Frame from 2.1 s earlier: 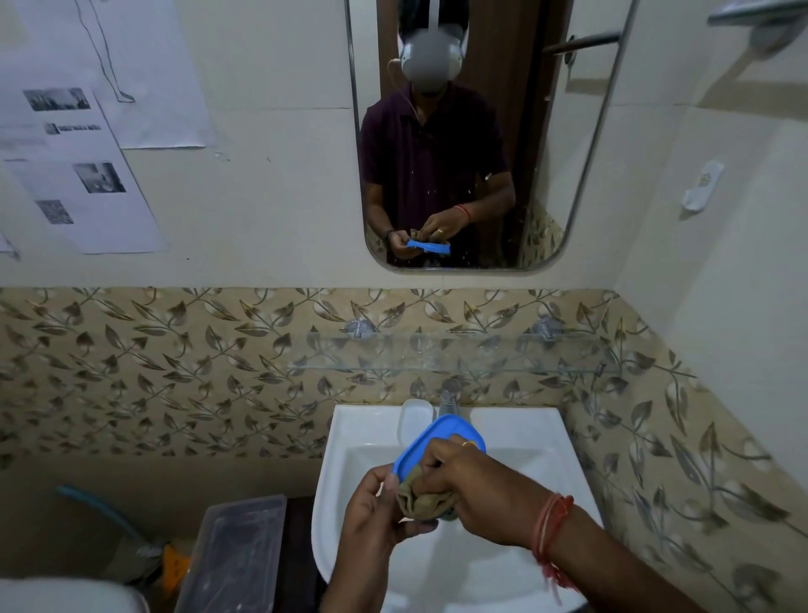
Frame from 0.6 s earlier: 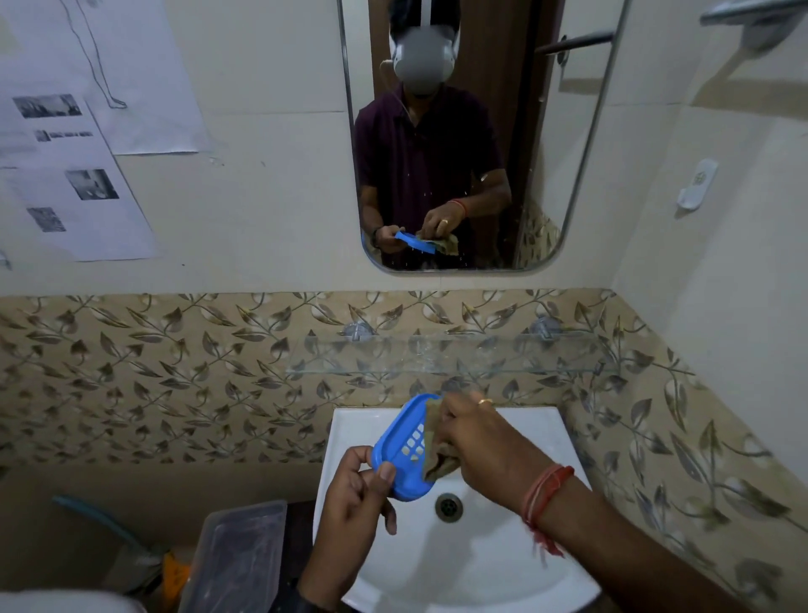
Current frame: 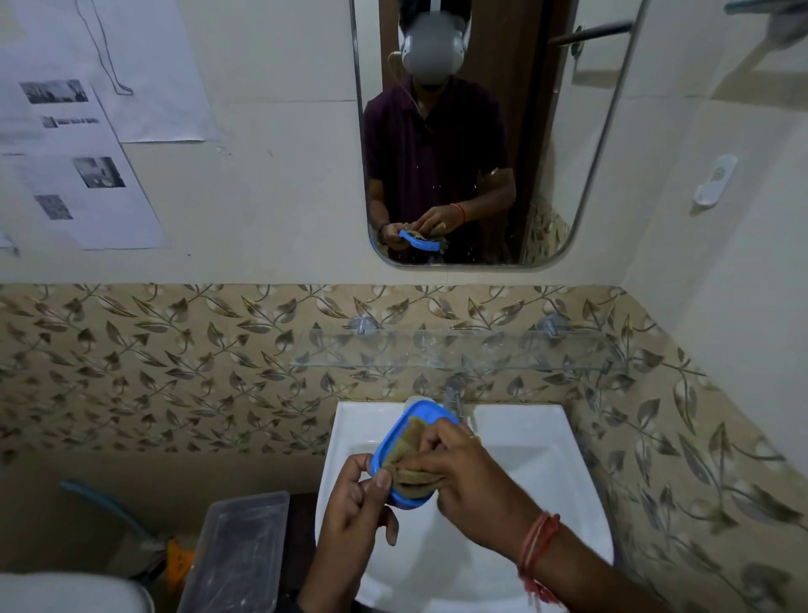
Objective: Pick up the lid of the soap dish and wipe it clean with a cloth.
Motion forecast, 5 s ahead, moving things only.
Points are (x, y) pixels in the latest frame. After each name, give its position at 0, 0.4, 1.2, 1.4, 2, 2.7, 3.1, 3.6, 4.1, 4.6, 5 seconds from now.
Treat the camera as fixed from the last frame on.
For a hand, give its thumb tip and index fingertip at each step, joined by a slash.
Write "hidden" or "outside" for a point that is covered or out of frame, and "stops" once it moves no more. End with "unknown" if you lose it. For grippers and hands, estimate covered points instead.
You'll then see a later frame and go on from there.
blue slotted soap dish base: (412, 450) (419, 449) (407, 442) (412, 444) (403, 469) (422, 428) (419, 428) (417, 431) (417, 429) (422, 450) (412, 452)
olive-green cloth: (410, 461) (451, 431) (434, 452) (451, 429) (412, 438) (462, 447) (452, 475) (447, 476) (440, 500) (468, 455) (455, 511)
left hand: (388, 472)/(390, 477) (390, 466)/(389, 469) (375, 464)/(381, 460) (381, 469)/(380, 458) (405, 476)/(402, 469) (399, 475)/(392, 461) (400, 478)/(385, 462) (402, 482)/(387, 466) (422, 486)/(407, 474) (393, 457)/(389, 451) (397, 476)/(399, 464)
right hand: (439, 471)/(394, 463) (483, 441)/(453, 438) (462, 456)/(425, 457) (490, 436)/(443, 419) (462, 461)/(410, 432) (464, 438)/(446, 406) (457, 445)/(442, 427) (451, 442)/(432, 429) (431, 456)/(420, 450) (464, 443)/(460, 452) (463, 469)/(448, 467)

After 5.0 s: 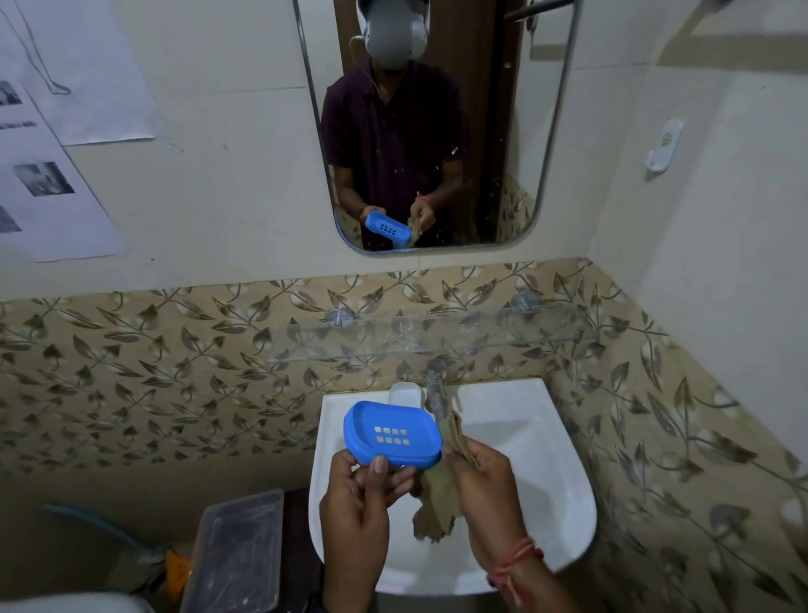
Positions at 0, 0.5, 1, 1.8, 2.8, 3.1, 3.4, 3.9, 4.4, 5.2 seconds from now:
blue slotted soap dish base: (393, 435) (423, 454) (423, 468) (381, 458) (396, 455) (373, 438) (384, 455) (378, 442) (364, 433) (388, 435)
olive-green cloth: (438, 487) (475, 449) (466, 467) (391, 456) (405, 394) (368, 501) (382, 410) (403, 420) (387, 473) (410, 393)
left hand: (379, 459)/(381, 447) (399, 485)/(363, 452) (437, 481)/(420, 445) (353, 438)/(403, 434) (372, 432)/(419, 428) (348, 422)/(402, 431) (363, 426)/(411, 424) (348, 420)/(399, 420) (328, 415)/(380, 412) (358, 410)/(403, 408)
right hand: (444, 446)/(429, 445) (460, 439)/(458, 433) (447, 431)/(447, 443) (397, 462)/(373, 441) (414, 405)/(400, 389) (387, 492)/(352, 488) (400, 416)/(378, 398) (415, 427)/(399, 428) (402, 472)/(381, 469) (428, 398)/(413, 383)

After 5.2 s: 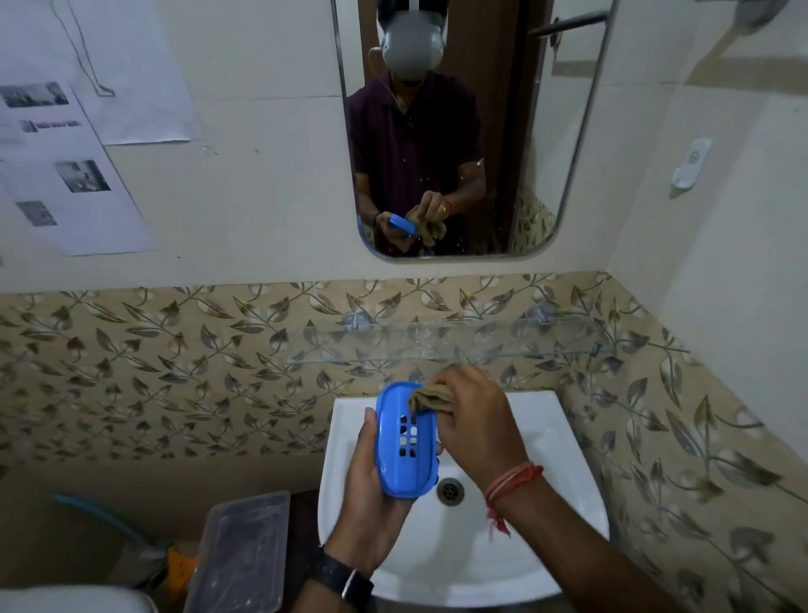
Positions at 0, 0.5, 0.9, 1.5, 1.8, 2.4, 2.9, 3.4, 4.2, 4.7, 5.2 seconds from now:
blue slotted soap dish base: (407, 440) (408, 456) (400, 449) (407, 448) (407, 445) (410, 449) (395, 437) (395, 444) (391, 461) (399, 456) (414, 459)
olive-green cloth: (431, 399) (410, 439) (423, 510) (412, 514) (415, 510) (442, 381) (412, 462) (400, 504) (416, 472) (413, 516) (425, 416)
left hand: (378, 414)/(422, 414) (394, 425)/(439, 431) (371, 427)/(422, 435) (376, 426)/(424, 440) (376, 430)/(426, 440) (382, 423)/(427, 430) (372, 415)/(421, 425) (371, 426)/(423, 440) (361, 436)/(411, 440) (373, 444)/(423, 450) (388, 435)/(432, 427)
right hand: (448, 404)/(433, 389) (421, 441)/(400, 421) (432, 488)/(408, 499) (428, 505)/(409, 510) (416, 502)/(396, 500) (456, 385)/(445, 369) (425, 462)/(393, 450) (418, 497)/(387, 489) (442, 474)/(419, 462) (415, 515)/(390, 515) (430, 420)/(412, 403)

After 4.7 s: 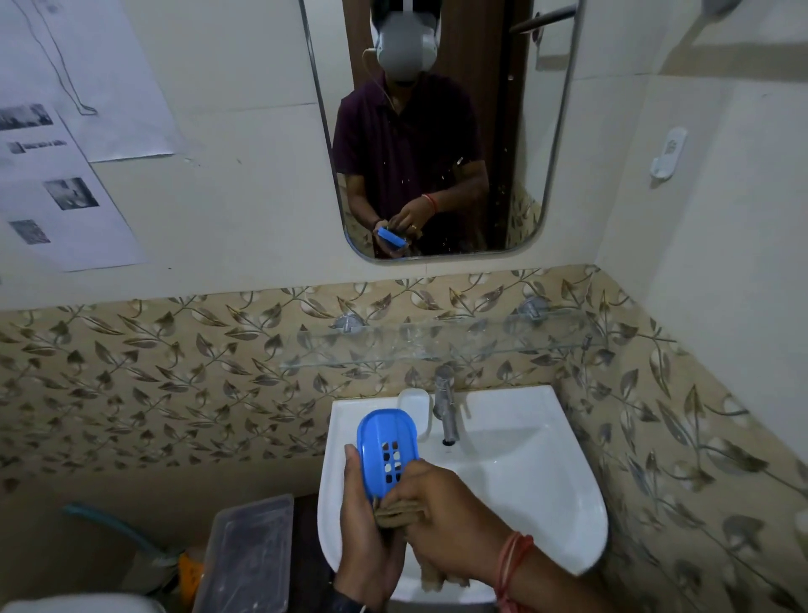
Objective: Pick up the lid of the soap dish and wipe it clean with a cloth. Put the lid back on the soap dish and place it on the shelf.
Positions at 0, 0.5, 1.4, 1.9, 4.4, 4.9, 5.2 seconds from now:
blue slotted soap dish base: (388, 455) (401, 458) (377, 447) (384, 457) hidden hidden (412, 481)
olive-green cloth: (400, 514) (410, 415) (434, 385) (390, 475) (532, 408) (538, 411) (538, 411)
left hand: (360, 444)/(412, 449) (374, 435)/(419, 426) (348, 426)/(401, 430) (355, 440)/(408, 444) unknown
right hand: (402, 513)/(378, 514) (415, 419)/(397, 402) (439, 389)/(421, 367) (401, 480)/(371, 465) (541, 389)/(545, 387) (434, 483)/(423, 483) (416, 462)/(411, 461)

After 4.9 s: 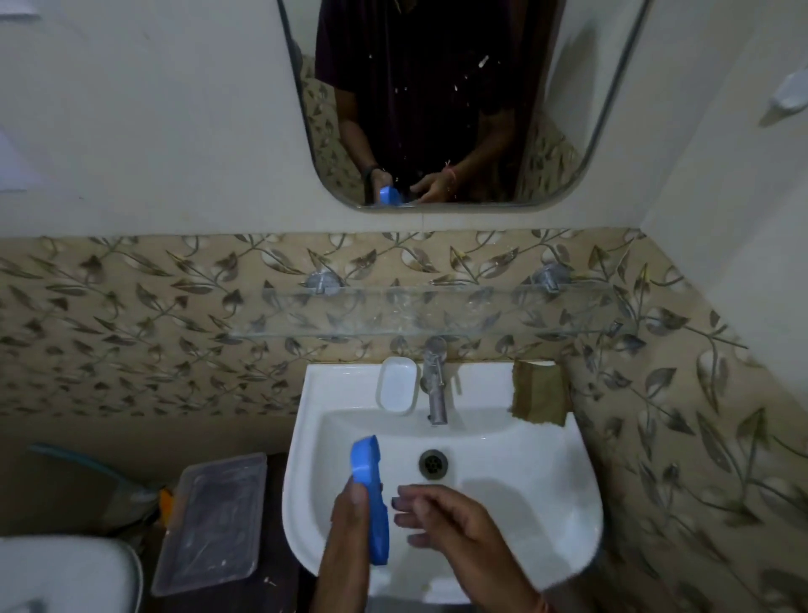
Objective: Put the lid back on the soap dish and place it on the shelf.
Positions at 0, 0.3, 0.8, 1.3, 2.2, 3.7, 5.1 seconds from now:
blue slotted soap dish base: hidden (387, 492) (356, 493) (316, 489) (308, 520) (459, 466) (448, 449)
white soap dish lid: (398, 384) (398, 384) (398, 384) (398, 384) (413, 496) (476, 511) (448, 406)
right hand: (413, 502)/(400, 499) (392, 482)/(385, 479) (374, 436)/(367, 443) (388, 440)/(394, 428) (388, 491)/(413, 481) (474, 490)/(478, 445) (486, 438)/(500, 396)

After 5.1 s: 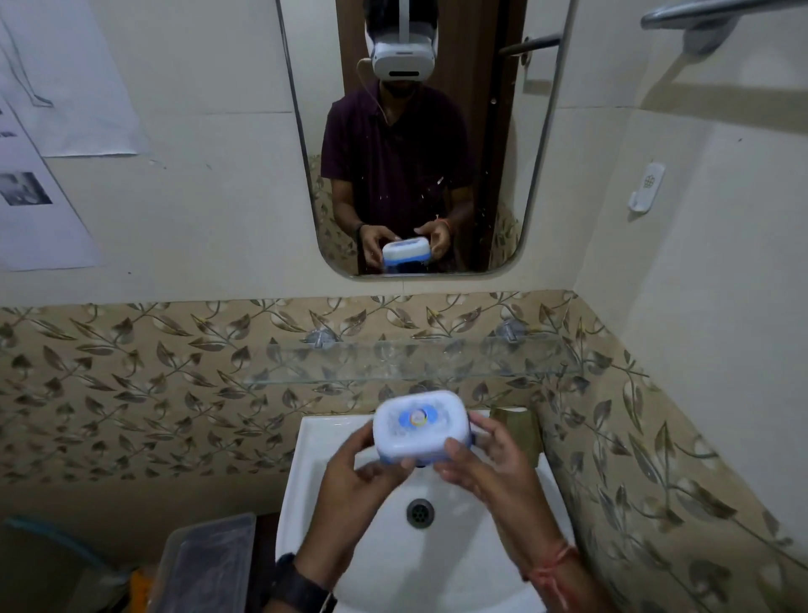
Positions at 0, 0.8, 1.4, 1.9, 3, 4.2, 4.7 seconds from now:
blue slotted soap dish base: (423, 461) (422, 360) (421, 358) (421, 358) (421, 358) hidden hidden
olive-green cloth: (518, 432) (518, 432) (518, 432) (513, 427) (479, 465) (156, 583) (182, 555)
white soap dish lid: (422, 425) (421, 338) (419, 337) (419, 337) (419, 337) hidden hidden
white cotton swab: (437, 427) (437, 427) (447, 421) (506, 477) (514, 462) hidden hidden
left hand: (408, 461)/(393, 424) (413, 357)/(393, 339) (459, 389)/(464, 385) (509, 450)/(521, 446) (451, 509)/(442, 465) (94, 587)/(115, 574) (158, 564)/(155, 546)
right hand: (449, 445)/(463, 417) (434, 357)/(450, 341) (514, 402)/(515, 394) (520, 428)/(539, 418) (494, 449)/(497, 442) (196, 556)/(177, 535) (199, 532)/(199, 535)

